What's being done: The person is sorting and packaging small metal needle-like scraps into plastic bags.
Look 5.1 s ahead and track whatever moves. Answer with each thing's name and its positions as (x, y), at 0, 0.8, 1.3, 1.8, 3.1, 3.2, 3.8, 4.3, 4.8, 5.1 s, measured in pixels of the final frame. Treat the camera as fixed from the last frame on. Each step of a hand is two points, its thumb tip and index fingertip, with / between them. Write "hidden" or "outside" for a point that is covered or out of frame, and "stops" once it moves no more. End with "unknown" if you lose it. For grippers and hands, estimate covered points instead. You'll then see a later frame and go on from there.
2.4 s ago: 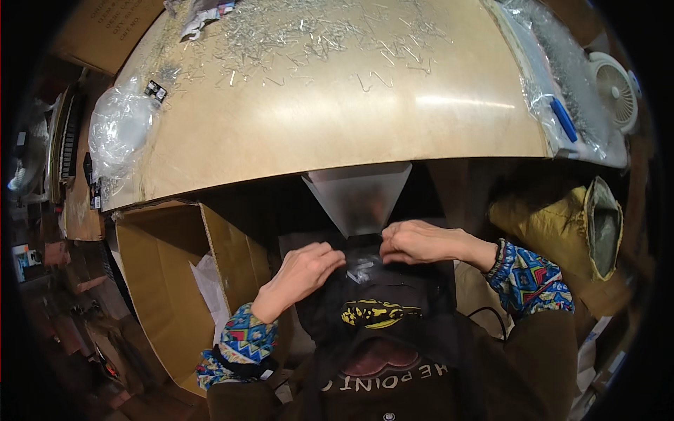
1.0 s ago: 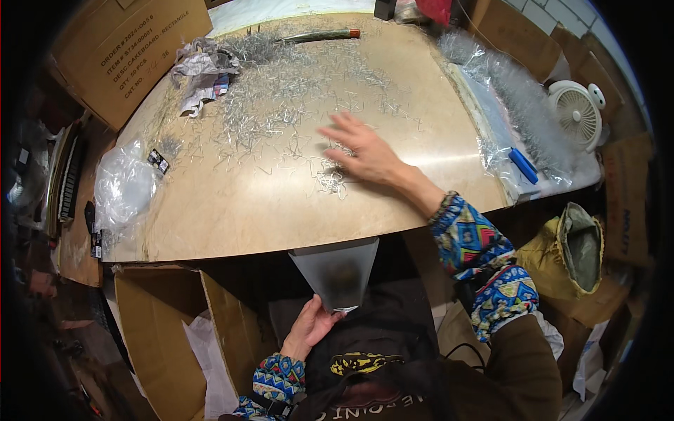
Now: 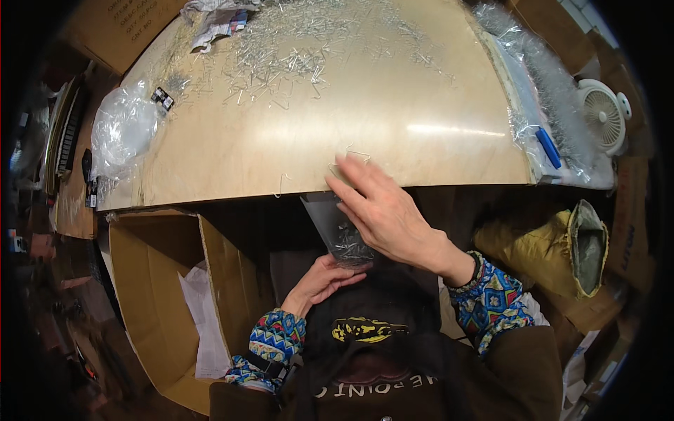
small clear plastic bag: (353, 265) (353, 271) (366, 270) (501, 111) (507, 111) stops
small clear plastic bag: hidden hidden hidden hidden (262, 162) (273, 183) (345, 291) (356, 275) (349, 266) (346, 266)
bunch of metal needle scraps: (352, 242) (353, 269) (367, 273) (495, 113) hidden hidden hidden hidden hidden hidden
bunch of metal needle scraps: hidden hidden hidden hidden hidden hidden hidden hidden (335, 80) (354, 110)
left hand: (353, 270)/(360, 256) (355, 280)/(365, 262) (362, 282)/(372, 271) (361, 142)/(344, 106) (270, 205)/(271, 181) (274, 209)/(272, 199) (325, 274)/(321, 279) (331, 262)/(328, 255) (326, 251)/(322, 244) (324, 250)/(322, 243)
right hand: (348, 207)/(335, 183) (364, 274)/(360, 265) (359, 246)/(365, 239) (514, 106)/(512, 105) (296, 207)/(282, 165) (302, 208)/(290, 187) (368, 278)/(370, 273) (382, 255)/(379, 250) (315, 103)/(311, 81) (371, 89)/(363, 73)

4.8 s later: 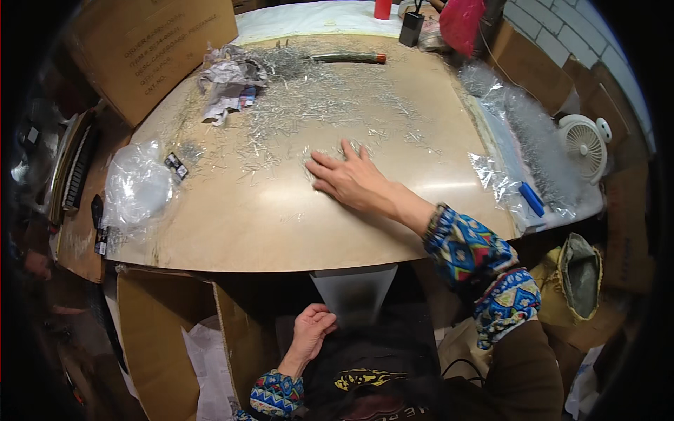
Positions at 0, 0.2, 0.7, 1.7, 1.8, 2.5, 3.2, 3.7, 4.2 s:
small clear plastic bag: (353, 327) (349, 328) (354, 329) (356, 327) (357, 326) (350, 330) (411, 236) (468, 176) (491, 179)
bunch of metal needle scraps: (337, 163) (354, 192) (351, 196) (355, 324) (357, 323) (350, 330) (412, 238) (470, 178) hidden
left hand: (330, 315)/(327, 309) (329, 314)/(327, 308) (340, 323)/(352, 309) (357, 336)/(362, 321) (358, 337)/(363, 322) (356, 344)/(366, 321) (339, 305)/(340, 282) (314, 256)/(322, 243) (184, 212)/(166, 203)
right hand: (319, 185)/(315, 163) (369, 172)/(361, 157) (351, 184)/(352, 154) (363, 314)/(360, 308) (361, 307)/(360, 300) (369, 325)/(363, 297) (411, 219)/(409, 222) (485, 177)/(485, 179) (448, 181)/(447, 170)

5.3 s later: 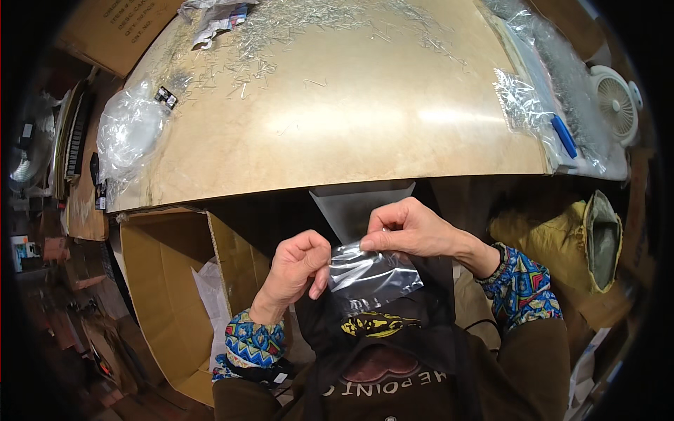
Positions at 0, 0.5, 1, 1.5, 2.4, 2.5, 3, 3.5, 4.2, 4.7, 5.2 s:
small clear plastic bag: (373, 272) (368, 262) (359, 268) (359, 262) (364, 256) (362, 258) (366, 258) (362, 259) (387, 214) (494, 93) (515, 91)
bunch of metal needle scraps: hidden hidden (406, 20) (376, 78) (364, 124) (350, 133) (364, 238) (362, 258) (389, 215) (493, 95) hidden
left hand: (318, 241)/(322, 250) (344, 255)/(342, 252) (339, 253)/(345, 247) (336, 248)/(351, 246) (363, 260)/(374, 243) (365, 261)/(373, 248) (363, 263)/(370, 254) (371, 272)/(379, 256) (359, 255)/(369, 230) (318, 146)/(318, 126) (183, 139)/(163, 134)
right hand: (363, 245)/(373, 251) (396, 254)/(392, 248) (398, 19)/(404, 5) (385, 83)/(374, 67) (360, 93)/(359, 66) (319, 134)/(310, 99) (370, 198)/(352, 181) (377, 267)/(366, 256) (397, 174)/(399, 179) (508, 82)/(509, 87) (442, 93)/(436, 79)

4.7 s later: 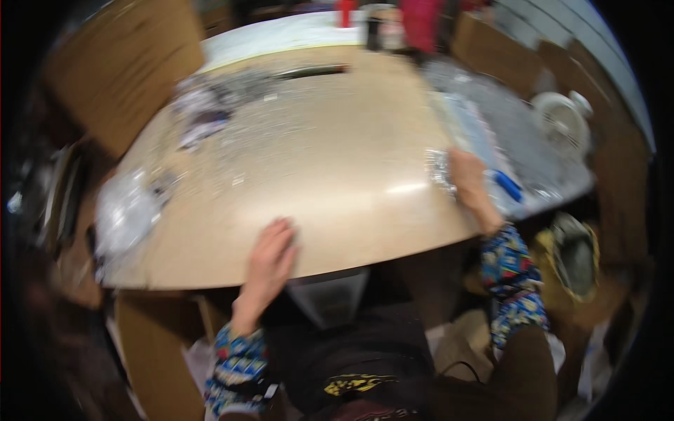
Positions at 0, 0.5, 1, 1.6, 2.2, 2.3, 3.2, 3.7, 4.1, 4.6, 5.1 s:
small clear plastic bag: (441, 172) (455, 170) stops
small clear plastic bag: hidden hidden (266, 269) (337, 356) (345, 344) (343, 341) (343, 333) (337, 330) (335, 327) (337, 335) (339, 337)
bunch of metal needle scraps: hidden hidden hidden hidden hidden hidden hidden (295, 139) (316, 156) (325, 202) (319, 227)
left hand: (293, 246)/(292, 230) (178, 233)/(160, 225) (283, 287)/(282, 278) (314, 341)/(313, 347) (329, 346)/(326, 341) (328, 341)/(326, 337) (322, 329)/(320, 326) (320, 322)/(316, 315) (319, 320)/(317, 315) (319, 322)/(326, 320) (318, 324)/(334, 317)
right hand: (454, 157)/(455, 161) (390, 190)/(383, 180) (301, 294)/(288, 274) (335, 337)/(339, 338) (364, 342)/(367, 340) (366, 337)/(371, 333) (369, 321)/(365, 316) (283, 155)/(280, 139) (318, 176)/(311, 161) (340, 171)/(333, 167) (316, 202)/(307, 193)

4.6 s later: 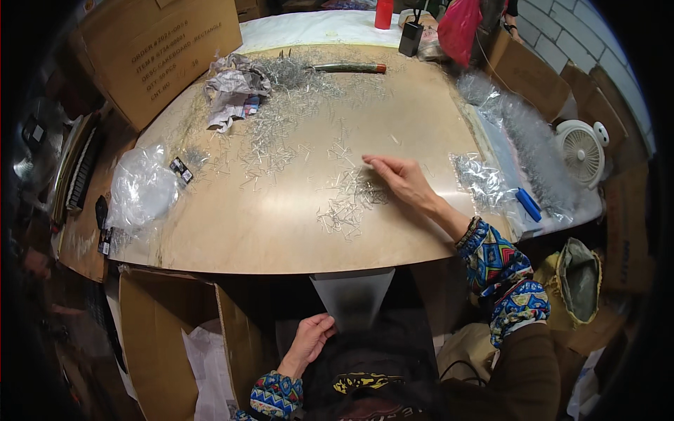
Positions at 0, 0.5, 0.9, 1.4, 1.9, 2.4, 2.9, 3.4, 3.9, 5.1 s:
small clear plastic bag: (351, 333) (353, 335) (350, 331) (351, 328) (359, 337) (348, 339) (430, 224) (468, 179) stops
small clear plastic bag: hidden hidden hidden hidden hidden hidden hidden hidden (264, 231) (341, 332)
bunch of metal needle scraps: (352, 198) (345, 223) (333, 244) (350, 323) (359, 336) (349, 340) (426, 225) hidden hidden hidden
left hand: (330, 319)/(336, 318) (329, 320)/(345, 315) (350, 332)/(356, 325) (354, 341)/(358, 322) (358, 347)/(367, 328) (354, 349)/(359, 333) (359, 304)/(370, 286) (210, 195)/(208, 199) (291, 282)/(289, 260) (317, 306)/(317, 311)
right hand: (370, 169)/(363, 165) (346, 197)/(336, 187) (326, 249)/(332, 219) (355, 313)/(349, 305) (363, 309)/(359, 302) (358, 354)/(347, 303) (440, 205)/(444, 210) (460, 182)/(461, 171) (307, 284)/(293, 258) (346, 310)/(342, 308)

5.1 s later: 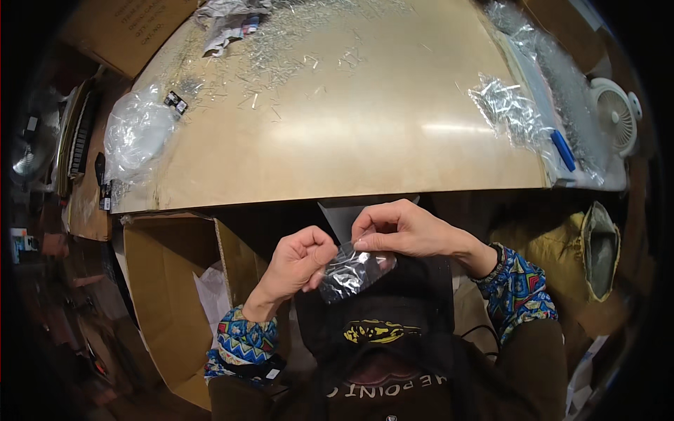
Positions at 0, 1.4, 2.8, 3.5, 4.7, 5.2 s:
small clear plastic bag: (354, 272) (377, 269) (362, 273) (366, 268) (360, 277) (358, 239)
bunch of metal needle scraps: hidden hidden (355, 106) (363, 246) (361, 277) (358, 239)
left hand: (327, 239)/(327, 246) (347, 260)/(345, 250) (342, 253)/(352, 247) (364, 272)/(371, 264) (366, 291)/(377, 270) (375, 255)/(381, 232)
right hand: (360, 246)/(355, 242) (414, 255)/(402, 245) (357, 60)/(349, 55) (361, 210)/(348, 185) (382, 273)/(373, 226) (362, 242)/(369, 205)

